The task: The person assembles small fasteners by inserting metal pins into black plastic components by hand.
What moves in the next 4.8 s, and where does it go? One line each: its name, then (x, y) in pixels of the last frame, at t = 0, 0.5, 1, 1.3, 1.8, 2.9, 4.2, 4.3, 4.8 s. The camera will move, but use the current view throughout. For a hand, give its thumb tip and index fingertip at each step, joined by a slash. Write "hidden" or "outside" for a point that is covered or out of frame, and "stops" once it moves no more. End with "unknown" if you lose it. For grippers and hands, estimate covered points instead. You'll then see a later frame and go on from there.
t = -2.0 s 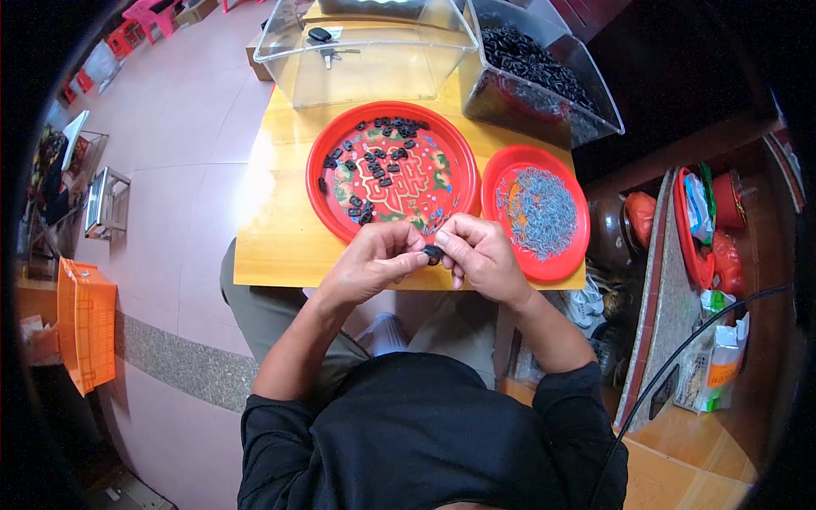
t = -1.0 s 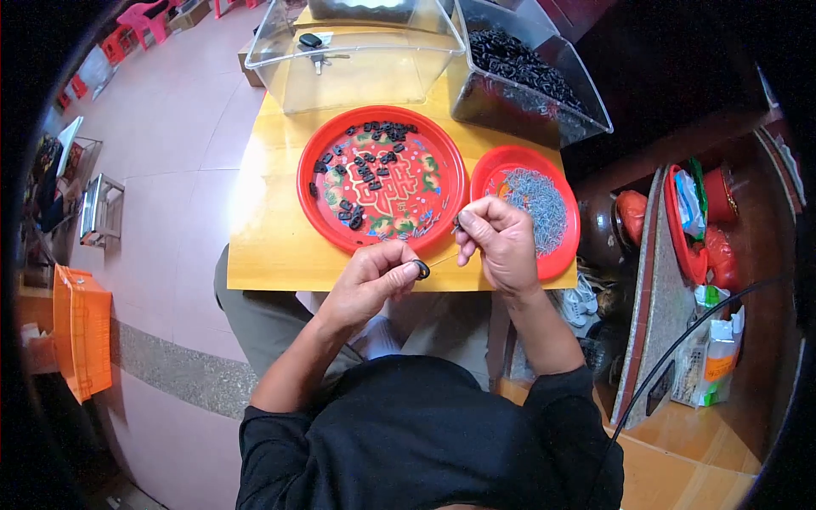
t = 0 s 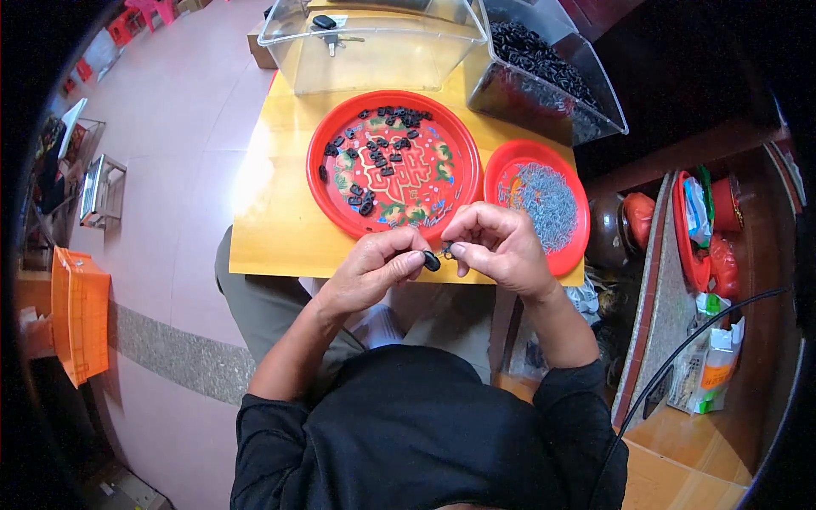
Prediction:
left hand: (425, 255)/(424, 265) (425, 259)/(424, 268) (427, 258)/(424, 269) (425, 251)/(423, 263) (424, 246)/(424, 258) (400, 236)/(404, 233) (394, 202)/(388, 201) (405, 199)/(399, 200) (347, 186)/(350, 191)
right hand: (459, 246)/(449, 239) (459, 247)/(445, 242) (449, 252)/(436, 249) (446, 252)/(438, 235) (431, 267)/(436, 233) (586, 98)/(594, 78) (417, 197)/(425, 191) (414, 200)/(421, 191) (402, 173)/(405, 167)

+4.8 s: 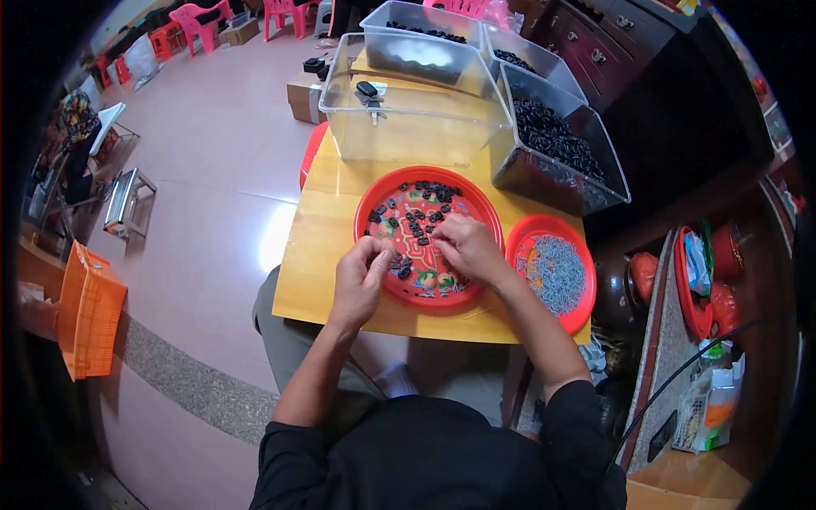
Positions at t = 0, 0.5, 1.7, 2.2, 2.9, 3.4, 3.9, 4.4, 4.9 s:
left hand: (390, 252)/(391, 257) (398, 267)/(400, 262) (442, 274)/(439, 277) (442, 278)/(440, 281) stops
right hand: (435, 243)/(437, 238) (427, 246)/(436, 239) (453, 276)/(453, 254) (454, 279)/(455, 265) (453, 280)/(453, 275) stops

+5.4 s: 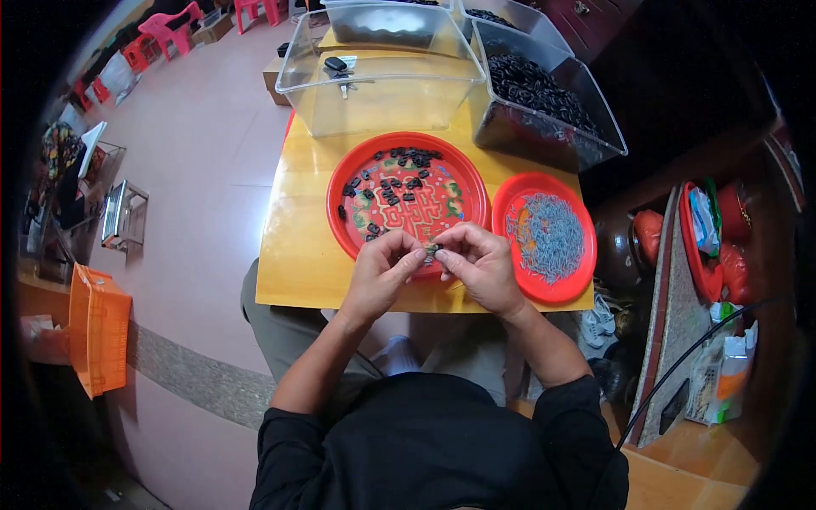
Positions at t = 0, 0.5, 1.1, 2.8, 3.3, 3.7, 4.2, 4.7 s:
small black plastic clip: (433, 249) (501, 241) (498, 260) (450, 270) (430, 281) stops
left hand: (422, 251)/(420, 256) (360, 194)/(357, 193) (377, 241)/(372, 231) (423, 286)/(420, 251) (420, 292)/(413, 260) (422, 291)/(413, 264) (424, 289)/(414, 264) (421, 283)/(409, 261)
right hand: (440, 254)/(437, 245) (505, 244)/(505, 235) (502, 262)/(501, 253) (461, 271)/(456, 261) (441, 281)/(435, 276) (442, 278)/(436, 274) (442, 275)/(435, 274) (437, 296)/(430, 260)

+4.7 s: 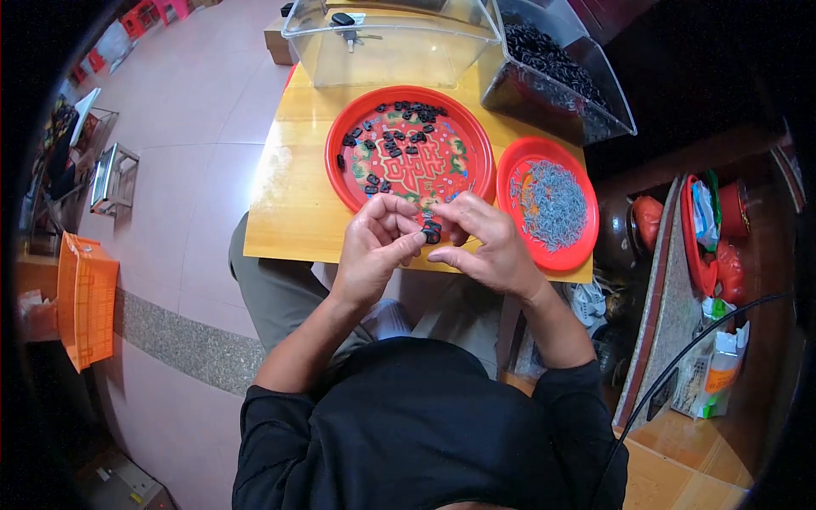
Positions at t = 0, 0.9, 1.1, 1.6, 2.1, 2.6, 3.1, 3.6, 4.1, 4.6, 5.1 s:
small black plastic clip: (432, 228) (431, 240) (443, 242) hidden hidden hidden hidden hidden hidden hidden hidden
small black plastic clip: hidden hidden hidden hidden hidden hidden hidden (401, 179) (432, 187) (465, 196) (454, 197)
left hand: (423, 235)/(411, 212) (425, 243)/(413, 220) (434, 246)/(423, 228) (413, 312)/(408, 306) (390, 287)/(388, 285) (376, 288)/(375, 288) (395, 298)/(393, 298) (389, 290)/(387, 290) (400, 207)/(392, 204) (417, 196)/(414, 196) (434, 193)/(433, 194)
right hand: (439, 250)/(434, 211) (435, 253)/(434, 230) (448, 251)/(448, 226) (586, 82)/(593, 67) (362, 157)/(360, 150) (405, 177)/(403, 166) (432, 196)/(434, 192) (406, 188)/(412, 180) (462, 194)/(459, 188) (468, 198)/(468, 189) (457, 198)/(450, 187)

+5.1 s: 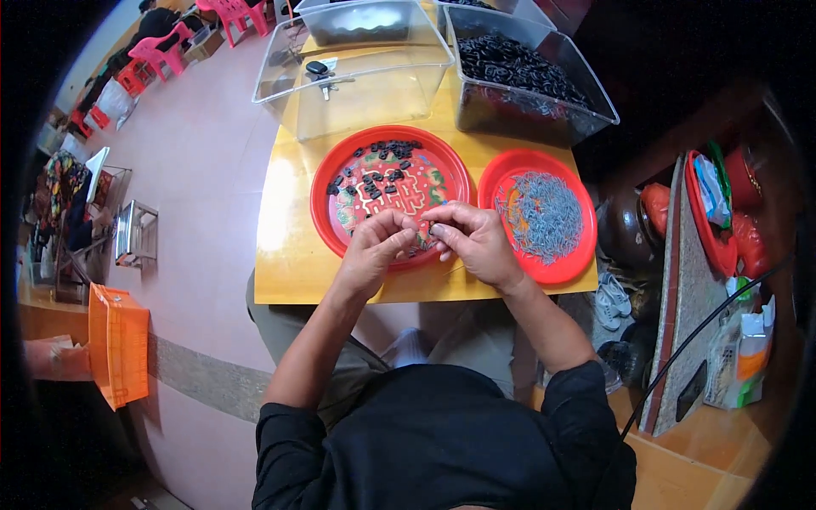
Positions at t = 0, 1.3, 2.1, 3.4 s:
small black plastic clip: (432, 229) (426, 241) (436, 247) (466, 235)
left hand: (412, 229)/(412, 230) (419, 241)/(420, 238) (426, 252)/(421, 247) (372, 217)/(367, 210)
right hand: (435, 230)/(427, 220) (432, 244)/(424, 232) (441, 254)/(433, 236) (471, 238)/(462, 227)

